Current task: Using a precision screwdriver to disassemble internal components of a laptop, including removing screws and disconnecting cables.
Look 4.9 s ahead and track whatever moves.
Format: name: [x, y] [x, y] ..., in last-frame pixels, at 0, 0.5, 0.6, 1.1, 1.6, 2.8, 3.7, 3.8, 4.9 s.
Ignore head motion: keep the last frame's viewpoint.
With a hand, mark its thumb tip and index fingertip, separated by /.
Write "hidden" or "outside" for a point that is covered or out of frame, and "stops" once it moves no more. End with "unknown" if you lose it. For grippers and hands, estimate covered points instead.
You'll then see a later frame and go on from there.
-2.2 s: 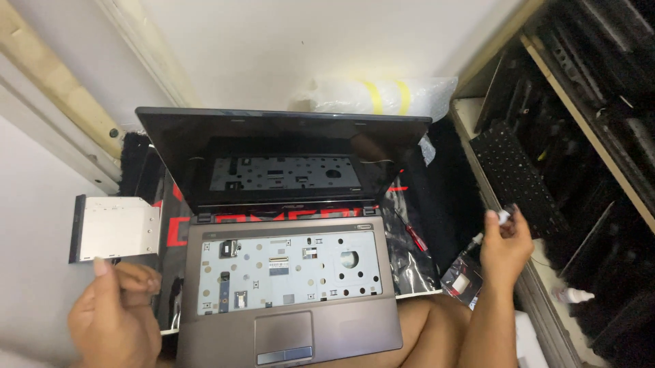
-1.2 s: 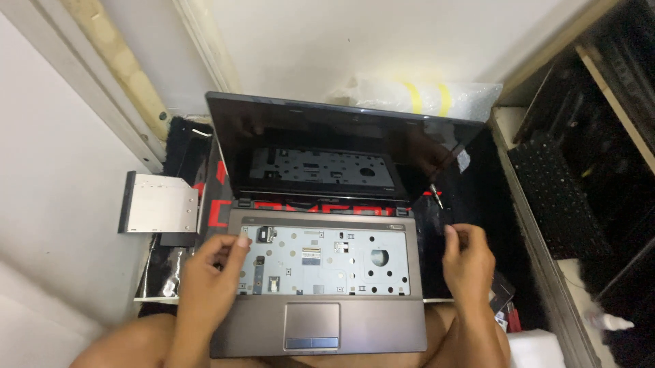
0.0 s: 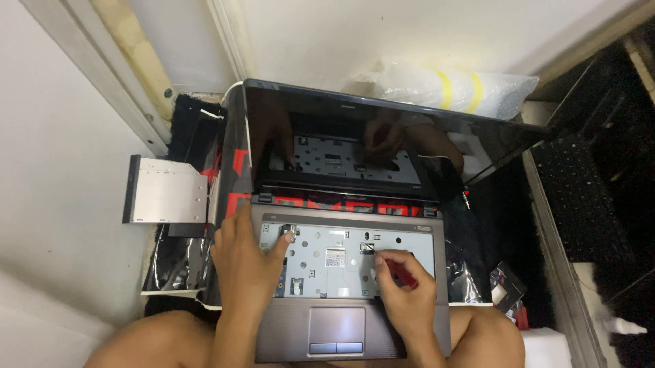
red precision screwdriver: [396, 269] [389, 272] [388, 272] [388, 274] [385, 280] [384, 271] [384, 278] [384, 279] [383, 272]
right hand: [380, 261]/[377, 257] [375, 263]/[371, 257] [375, 264]/[370, 258] [376, 266]/[371, 261] [376, 274]/[371, 268] [375, 265]/[370, 258] [375, 272]/[370, 266] [375, 273]/[370, 267] [376, 266]/[371, 258]

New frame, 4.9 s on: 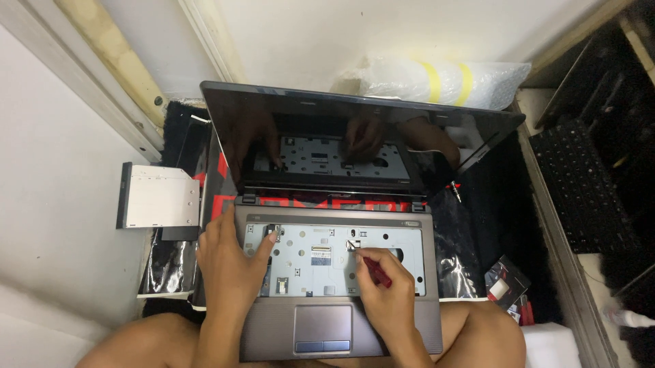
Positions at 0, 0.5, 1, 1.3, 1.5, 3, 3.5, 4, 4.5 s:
red precision screwdriver: [374, 269] [375, 273] [376, 273] [373, 268] [374, 268] [378, 247] [384, 248] [355, 261] [320, 306]
left hand: [274, 235]/[230, 204] [273, 235]/[229, 203] [274, 235]/[230, 204] [273, 235]/[230, 203] [274, 235]/[230, 203] [273, 235]/[230, 203] [272, 236]/[230, 207] [262, 233]/[231, 204] [276, 253]/[235, 207]
right hand: [361, 262]/[356, 255] [362, 267]/[358, 261] [362, 266]/[357, 261] [360, 261]/[356, 254] [361, 261]/[356, 254] [359, 253]/[357, 241] [361, 252]/[356, 240] [337, 259]/[329, 254] [304, 301]/[300, 295]

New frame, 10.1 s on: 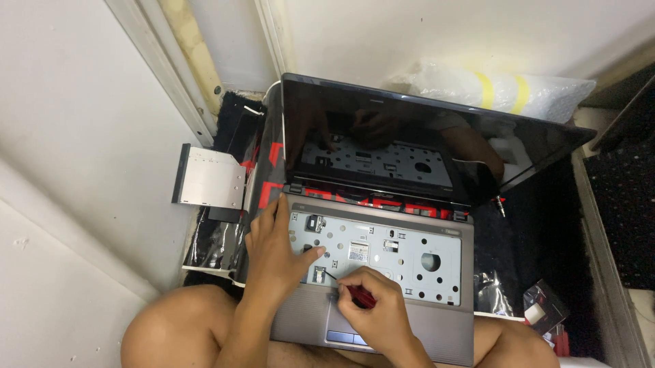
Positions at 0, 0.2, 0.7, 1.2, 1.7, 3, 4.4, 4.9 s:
red precision screwdriver: [356, 293] [356, 294] [351, 293] [350, 292] [354, 294] [444, 297] [443, 291] [444, 291]
left hand: [324, 250]/[283, 194] [324, 249]/[283, 194] [324, 249]/[283, 193] [324, 249]/[283, 193] [323, 249]/[283, 195] [313, 282]/[310, 279] [302, 271]/[301, 286] [302, 281]/[308, 283]
right hand: [343, 290]/[340, 288] [342, 290]/[339, 290] [337, 288]/[332, 286] [337, 288]/[333, 286] [343, 290]/[339, 289] [430, 287]/[424, 286] [429, 278]/[424, 274] [430, 278]/[424, 276]

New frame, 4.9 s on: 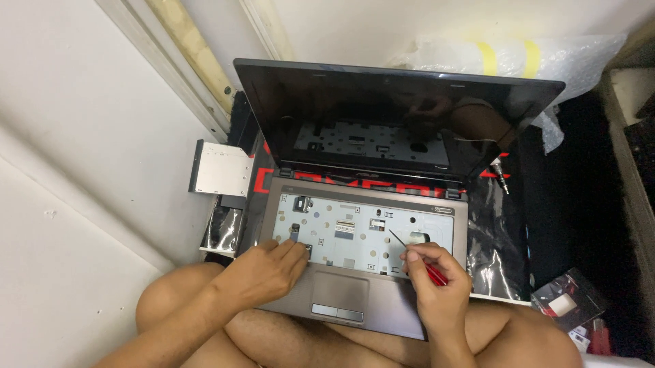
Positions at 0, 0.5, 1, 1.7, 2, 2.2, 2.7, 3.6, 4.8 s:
red precision screwdriver: [427, 267] [426, 267] [426, 267] [421, 265] [423, 265] [424, 266] [404, 246] [317, 215] [299, 231]
left hand: [290, 256]/[297, 258] [292, 257]/[299, 257] [291, 256]/[304, 251] [294, 272]/[305, 265] [309, 263]/[312, 254] [304, 256]/[312, 248] [286, 189]/[284, 191] [276, 197]/[272, 175] [273, 195]/[271, 175]
right hand: [412, 254]/[407, 252] [411, 254]/[406, 251] [411, 254]/[406, 251] [408, 254]/[404, 253] [408, 254]/[403, 252] [409, 254]/[404, 251] [400, 253]/[404, 232] [307, 211]/[306, 212] [318, 215]/[315, 218]

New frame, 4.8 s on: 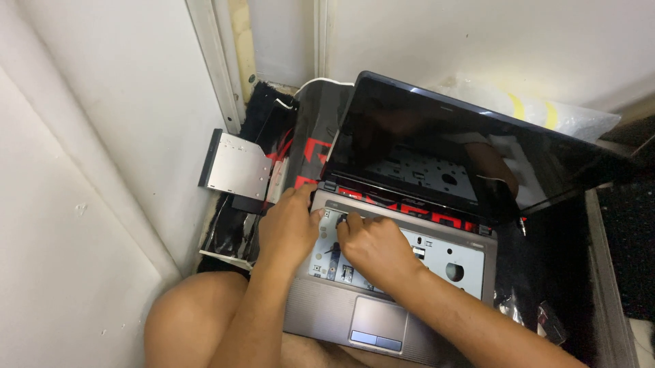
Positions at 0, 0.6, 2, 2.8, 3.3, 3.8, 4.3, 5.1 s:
red precision screwdriver: [335, 250] [379, 245] [363, 246] [360, 248] [363, 240] [356, 250] [364, 253] [428, 268]
left hand: [319, 211]/[313, 187] [340, 221]/[314, 192] [342, 221]/[314, 191] [342, 221]/[314, 191] [344, 221]/[314, 189] [342, 220]/[314, 194] [346, 233]/[342, 214] [347, 226]/[339, 218]
right hand: [358, 235]/[354, 239] [381, 250]/[376, 239] [375, 264]/[370, 247] [366, 265]/[364, 244] [373, 250]/[368, 240] [362, 267]/[362, 255] [366, 264]/[367, 252] [428, 279]/[425, 267]

